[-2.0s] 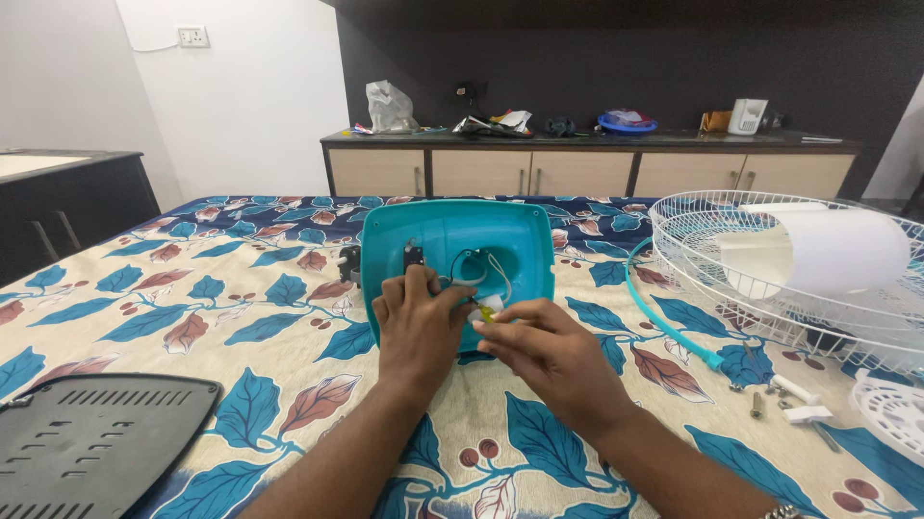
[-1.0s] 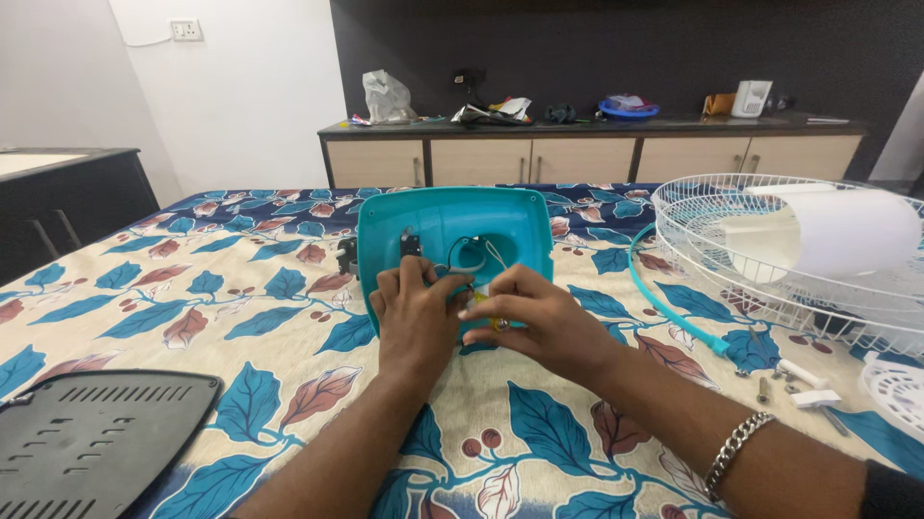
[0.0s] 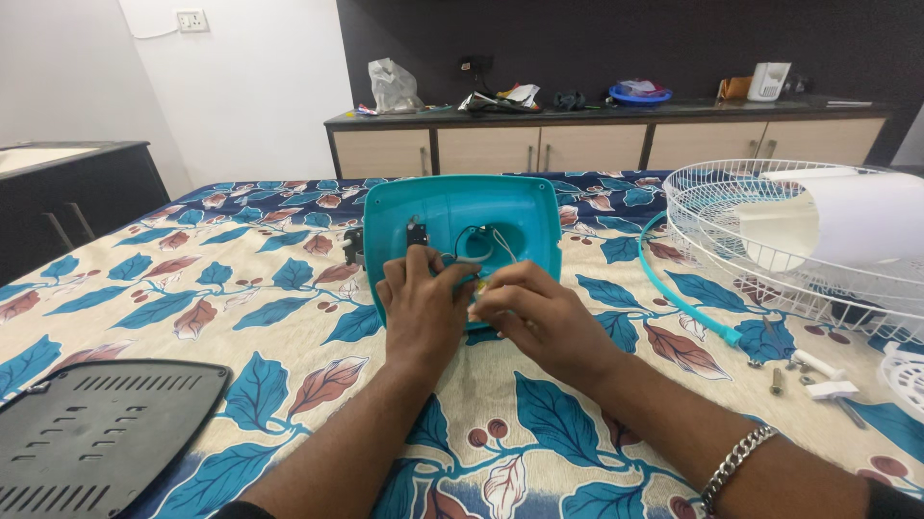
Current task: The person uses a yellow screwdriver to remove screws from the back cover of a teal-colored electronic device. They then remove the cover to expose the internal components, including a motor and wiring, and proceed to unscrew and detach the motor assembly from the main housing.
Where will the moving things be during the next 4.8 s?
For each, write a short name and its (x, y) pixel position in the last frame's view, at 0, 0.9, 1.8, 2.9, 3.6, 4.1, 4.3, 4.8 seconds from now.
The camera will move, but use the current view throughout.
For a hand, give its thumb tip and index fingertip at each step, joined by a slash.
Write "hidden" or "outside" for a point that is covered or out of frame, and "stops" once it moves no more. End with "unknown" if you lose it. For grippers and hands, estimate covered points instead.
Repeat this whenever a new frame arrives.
yellow screwdriver: (479, 296) (483, 310) (538, 277) (509, 301) (511, 299) (498, 311) (498, 312) (484, 328)
teal fan base housing: (462, 247) (466, 247) (461, 250) (465, 257) (465, 257) (467, 255) (477, 256) (497, 257)
left hand: (468, 292)/(474, 271) (463, 298)/(477, 274) (479, 297)/(478, 283) (205, 394)/(212, 386) (180, 356)/(184, 342) (410, 319)/(400, 269) (428, 309)/(409, 280) (456, 315)/(435, 293)
right hand: (487, 322)/(479, 307) (482, 337)/(476, 300) (547, 261)/(539, 244) (511, 316)/(499, 307) (511, 317)/(506, 300) (502, 325)/(503, 298) (501, 322)/(502, 301) (483, 348)/(489, 324)

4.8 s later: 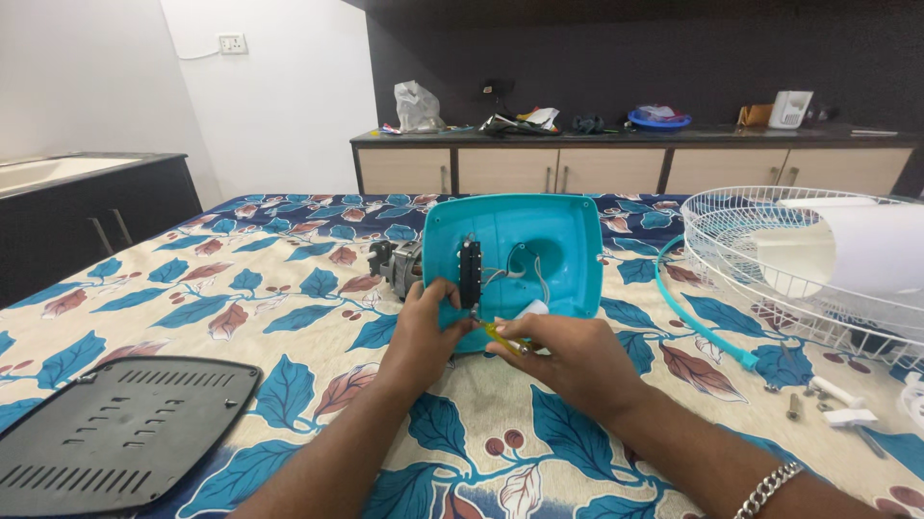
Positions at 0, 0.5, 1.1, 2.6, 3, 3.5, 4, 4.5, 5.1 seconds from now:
yellow screwdriver: (500, 336) (497, 336) (498, 338) (479, 326) (486, 329) (479, 322) (496, 316) (476, 325) (487, 321)
right hand: (498, 355)/(505, 332) (492, 354)/(501, 332) (490, 354)/(508, 333) (486, 369)/(468, 339) (493, 368)/(472, 339) (498, 361)/(477, 340) (513, 337)/(496, 306) (497, 360)/(478, 342) (508, 346)/(487, 320)

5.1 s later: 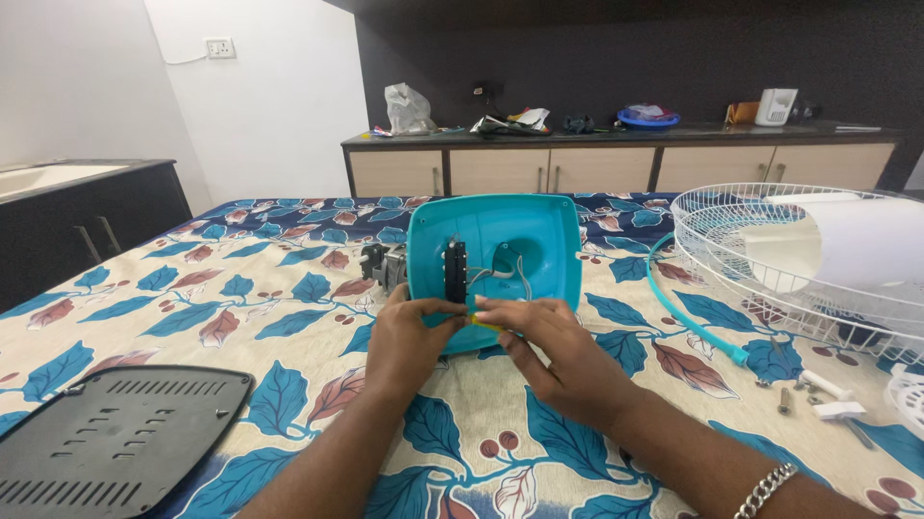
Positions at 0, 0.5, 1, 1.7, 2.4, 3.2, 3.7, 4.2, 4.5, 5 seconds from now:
yellow screwdriver: (484, 323) (484, 324) (487, 329) (503, 319) (498, 321) (484, 326) (488, 325) (482, 345) (479, 338) (587, 257)
right hand: (505, 347)/(483, 322) (498, 349)/(488, 317) (495, 355)/(496, 317) (513, 328)/(517, 294) (500, 341)/(500, 324) (489, 361)/(477, 331) (496, 345)/(485, 328) (484, 366)/(466, 348) (482, 366)/(469, 338) (590, 260)/(564, 263)

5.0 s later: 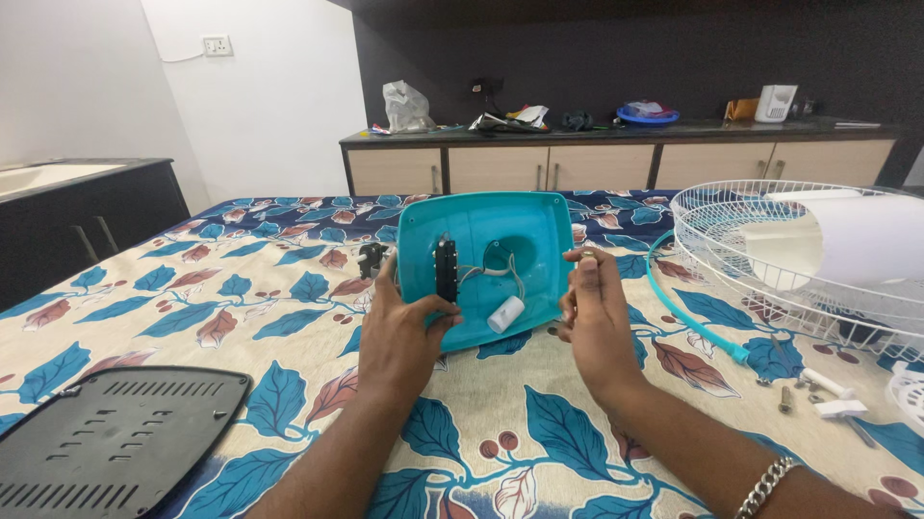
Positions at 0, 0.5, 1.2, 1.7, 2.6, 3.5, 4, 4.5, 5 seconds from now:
yellow screwdriver: (585, 257) (573, 273) (558, 292) (544, 309) (532, 314) (583, 270) (581, 275) stops
black push-button switch block: (446, 270) (446, 270) (446, 270) (446, 270) (446, 270) (435, 266) (427, 269) (425, 262) (418, 263)
small metal screw: hidden hidden (444, 293) (362, 334) (226, 404) stops
left hand: (459, 325)/(451, 311) (466, 324)/(447, 319) (447, 298)/(428, 296) (250, 355)/(243, 354) (281, 307)/(270, 305) (452, 272)/(416, 266) (440, 268)/(409, 273) (444, 268)/(404, 257) (437, 267)/(396, 273)
right hand: (588, 260)/(561, 262) (566, 271)/(549, 280) (546, 284)/(535, 294) (527, 311)/(526, 317) (507, 322)/(523, 338) (563, 280)/(580, 278) (556, 280)/(572, 285) (556, 280)/(572, 279) (554, 281)/(564, 252)

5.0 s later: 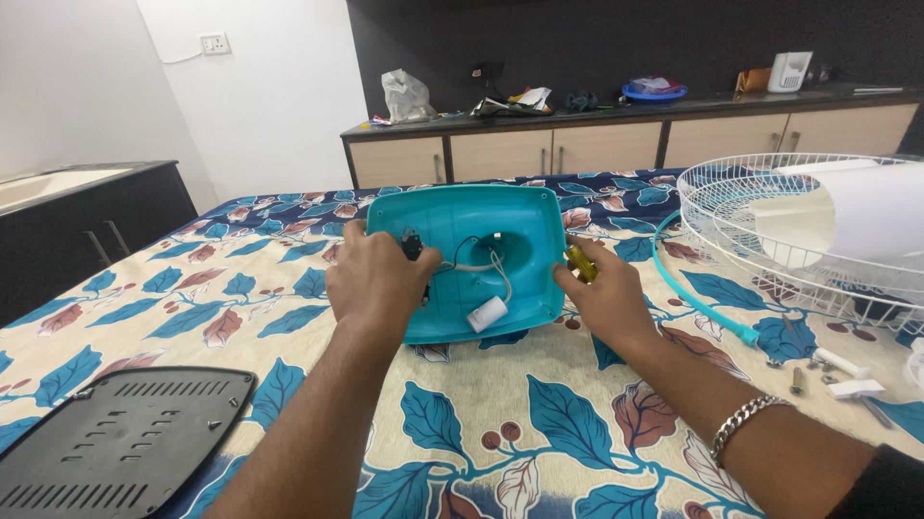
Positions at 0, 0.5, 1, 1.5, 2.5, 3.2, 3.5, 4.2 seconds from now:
yellow screwdriver: (579, 262) (588, 248) (491, 341) (525, 339) (619, 328) (627, 333) (621, 330) hidden
black push-button switch block: (414, 257) (422, 285) (447, 300) (466, 289) (466, 295) (457, 292) (458, 287) (467, 287)
left hand: (435, 259)/(394, 267) (428, 265)/(406, 281) (444, 278)/(425, 279) (459, 274)/(457, 270) (455, 280)/(463, 274) (445, 278)/(452, 274) (449, 281)/(452, 269) (453, 283)/(462, 265)
right hand: (555, 268)/(565, 238) (554, 244)/(575, 251) (478, 357)/(473, 305) (519, 361)/(519, 341) (641, 338)/(644, 317) (662, 341)/(669, 319) (616, 341)/(614, 322) (599, 349)/(607, 341)

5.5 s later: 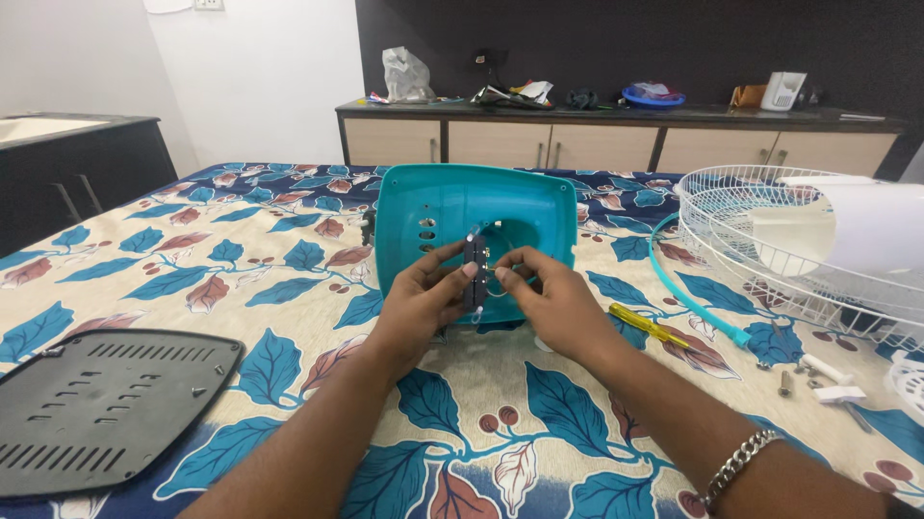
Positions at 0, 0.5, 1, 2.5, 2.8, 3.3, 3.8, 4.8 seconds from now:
black push-button switch block: (475, 272) (473, 288) (478, 301) (485, 305) (493, 320) stops
left hand: (467, 268)/(467, 246) (482, 295)/(457, 258) (483, 304)/(467, 255) (476, 298)/(470, 265) (502, 304)/(495, 266) (487, 292)/(484, 281) (472, 281)/(465, 275) (469, 286)/(463, 281)
right hand: (501, 276)/(500, 271) (518, 270)/(512, 272) (513, 278)/(505, 276) (521, 277)/(513, 272) (516, 293)/(506, 285) (510, 289)/(504, 283) (569, 255)/(565, 241) (620, 327)/(628, 308)

